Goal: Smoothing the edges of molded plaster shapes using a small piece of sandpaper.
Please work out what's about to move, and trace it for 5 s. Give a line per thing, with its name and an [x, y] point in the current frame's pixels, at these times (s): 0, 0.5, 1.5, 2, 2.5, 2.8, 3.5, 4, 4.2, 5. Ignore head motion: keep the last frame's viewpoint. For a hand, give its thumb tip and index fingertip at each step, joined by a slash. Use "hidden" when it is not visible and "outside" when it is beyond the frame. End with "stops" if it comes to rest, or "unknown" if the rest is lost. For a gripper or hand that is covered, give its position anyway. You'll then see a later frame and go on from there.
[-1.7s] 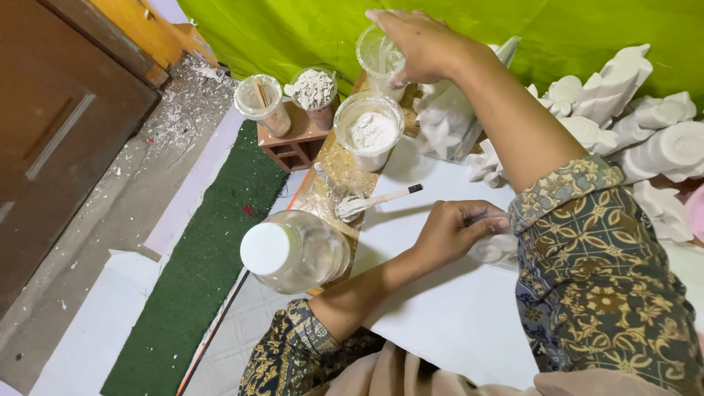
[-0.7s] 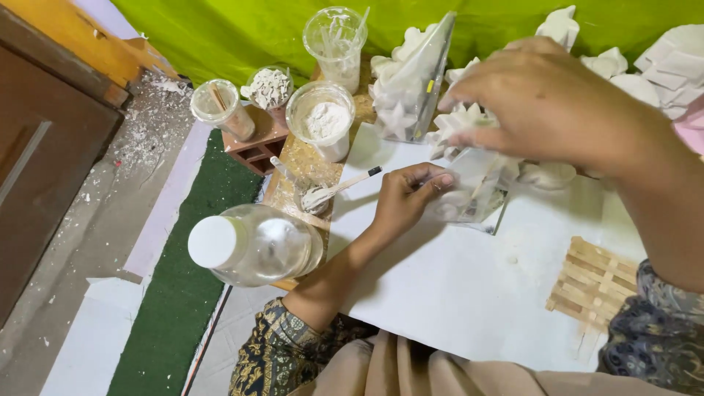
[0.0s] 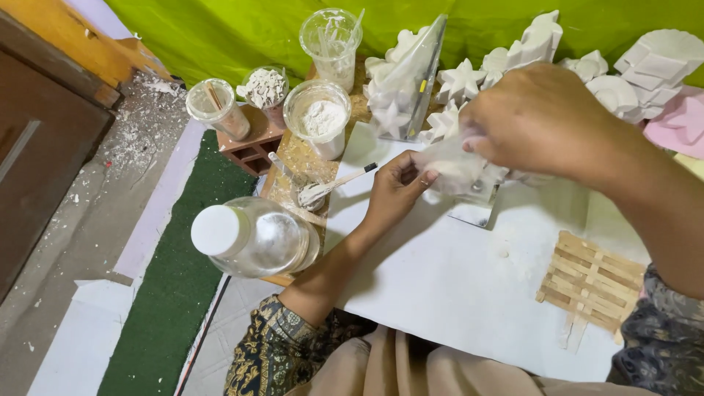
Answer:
clear bag with plaster spiral shell and brush: [456, 165] [428, 100] [398, 106] [397, 108] [398, 109] [399, 106] [407, 107] stops
left hand: [435, 172]/[432, 169] [416, 151]/[413, 136] [385, 152]/[372, 140] [394, 154]/[376, 137] [424, 174]/[377, 143] [428, 175]/[381, 140] [454, 199]/[443, 157] [533, 287]/[550, 277] [583, 357]/[607, 354] [610, 373]/[641, 372]
right hand: [469, 146]/[499, 159] [442, 69]/[451, 67] [406, 77]/[406, 67] [407, 79]/[405, 70] [412, 64]/[408, 60] [416, 56]/[410, 47] unknown

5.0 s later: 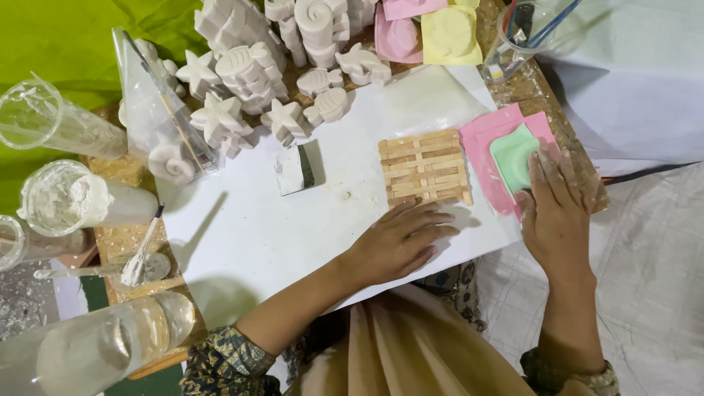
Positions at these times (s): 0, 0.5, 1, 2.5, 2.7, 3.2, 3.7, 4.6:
small folded piece of sandpaper: [292, 171] [292, 171] [292, 171] [309, 170] [313, 173] [312, 170] [312, 169] [307, 166]
left hand: [437, 248]/[453, 231] [432, 246]/[446, 228] [410, 222]/[420, 205] [278, 183]/[272, 180] [278, 178]/[260, 162] [301, 189]/[282, 154] [288, 181]/[278, 183] [280, 177]/[270, 179]
right hand: [528, 191]/[533, 157] [522, 188]/[521, 152] [530, 188]/[524, 147] [301, 180]/[310, 178] [299, 180]/[309, 180] [292, 179]/[308, 180] [304, 171]/[318, 175] [315, 124]/[315, 134]

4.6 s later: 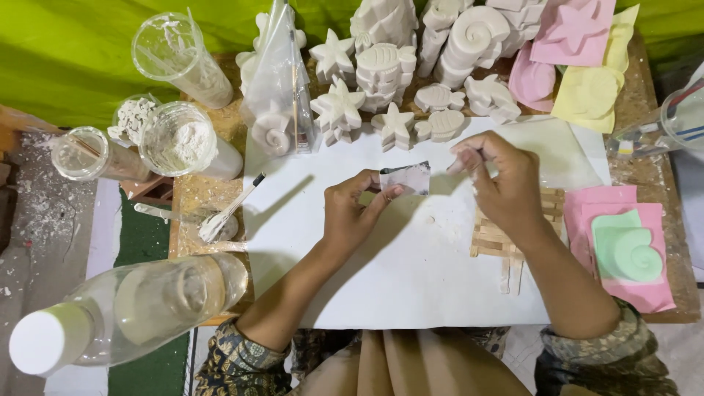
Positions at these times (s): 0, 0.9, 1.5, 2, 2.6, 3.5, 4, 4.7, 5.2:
small folded piece of sandpaper: [405, 179] [405, 179] [391, 171] [398, 198] [427, 172] [469, 135] [410, 164] [387, 180] [391, 182]
plaster scallop shell: hidden outside outside [413, 168] [392, 171] [376, 161] [373, 169] [366, 169] [367, 169]
left hand: [400, 190]/[389, 188] [394, 189]/[393, 183] [382, 180]/[366, 154] [376, 184]/[386, 165] [384, 187]/[384, 177] [377, 177]/[373, 162] [379, 176]/[377, 161] [376, 176]/[372, 166] [378, 180]/[374, 169]
right hand: [461, 152]/[455, 161] outside [484, 28]/outside [400, 186]/[441, 140] [391, 200]/[425, 128] [474, 152]/[495, 147] [426, 174]/[417, 156] [390, 196]/[387, 175] [393, 201]/[398, 177]

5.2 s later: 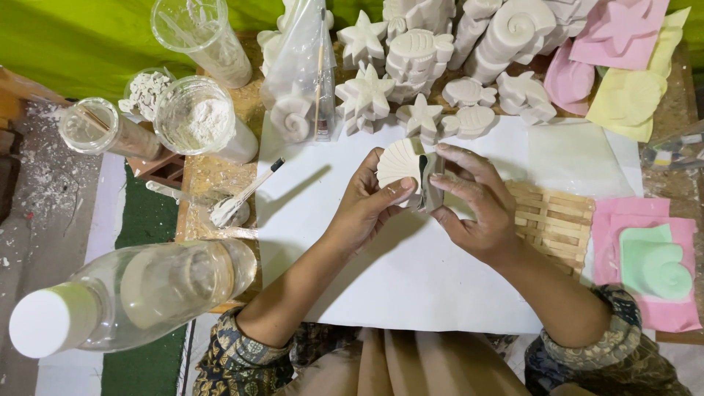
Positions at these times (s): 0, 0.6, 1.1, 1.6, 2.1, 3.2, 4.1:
small folded piece of sandpaper: [429, 181] [426, 188] [422, 200] [426, 195] [434, 188] [425, 194] [511, 145]
left hand: [411, 178]/[405, 167] [403, 175]/[399, 161] [398, 169]/[394, 154] [405, 174]/[401, 156] [409, 179]/[406, 156] [403, 173]/[403, 152] [407, 176]/[415, 140]
right hand: [426, 202]/[435, 176] [421, 202]/[425, 186] [418, 208]/[416, 194] [422, 201]/[421, 187] [427, 195]/[430, 180] [424, 196]/[419, 191] [507, 158]/[503, 151]

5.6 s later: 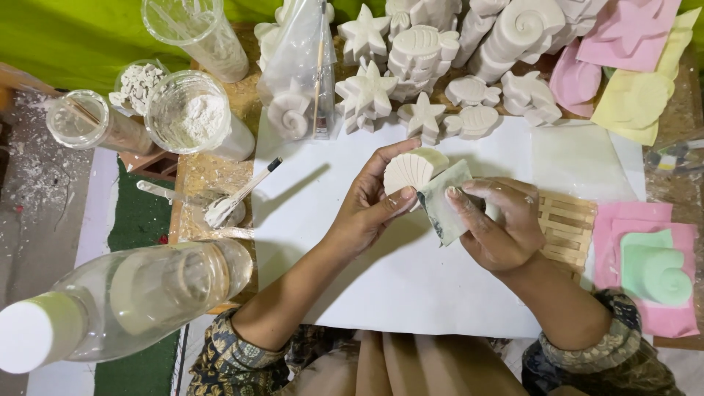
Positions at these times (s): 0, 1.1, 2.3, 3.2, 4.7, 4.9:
small folded piece of sandpaper: [447, 202] [450, 204] [464, 210] [467, 214] [464, 222] [464, 222]
plaster scallop shell: [412, 173] [417, 175] [418, 184] stops
left hand: [413, 185]/[414, 134] [417, 189]/[422, 142] [418, 203]/[421, 173] [421, 206]/[416, 170] [421, 210]/[417, 181] [421, 209]/[417, 180]
right hand: [462, 190]/[449, 193] [469, 189]/[449, 190] [462, 204]/[463, 200] [467, 217]/[467, 210] [459, 238]/[463, 217] [463, 237]/[463, 217]

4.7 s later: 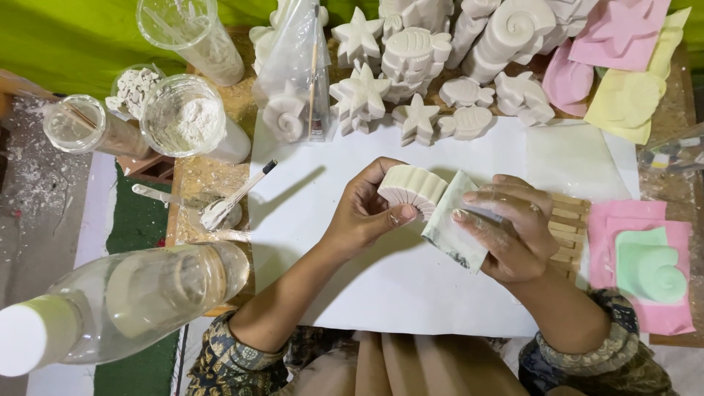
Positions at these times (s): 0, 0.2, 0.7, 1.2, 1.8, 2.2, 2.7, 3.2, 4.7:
left hand: [414, 209]/[410, 181] [414, 209]/[410, 180] [413, 210]/[412, 178] [413, 210]/[405, 174] [413, 207]/[410, 168] [413, 208]/[410, 165] [416, 209]/[416, 165] [412, 208]/[408, 174] [415, 206]/[418, 159]
right hand: [452, 237]/[455, 216] [455, 237]/[455, 217] [449, 237]/[453, 216] [447, 232]/[452, 216] [447, 235]/[452, 213] [447, 240]/[450, 216] [444, 234]/[450, 215] [446, 230]/[448, 216] [448, 220]/[453, 205]

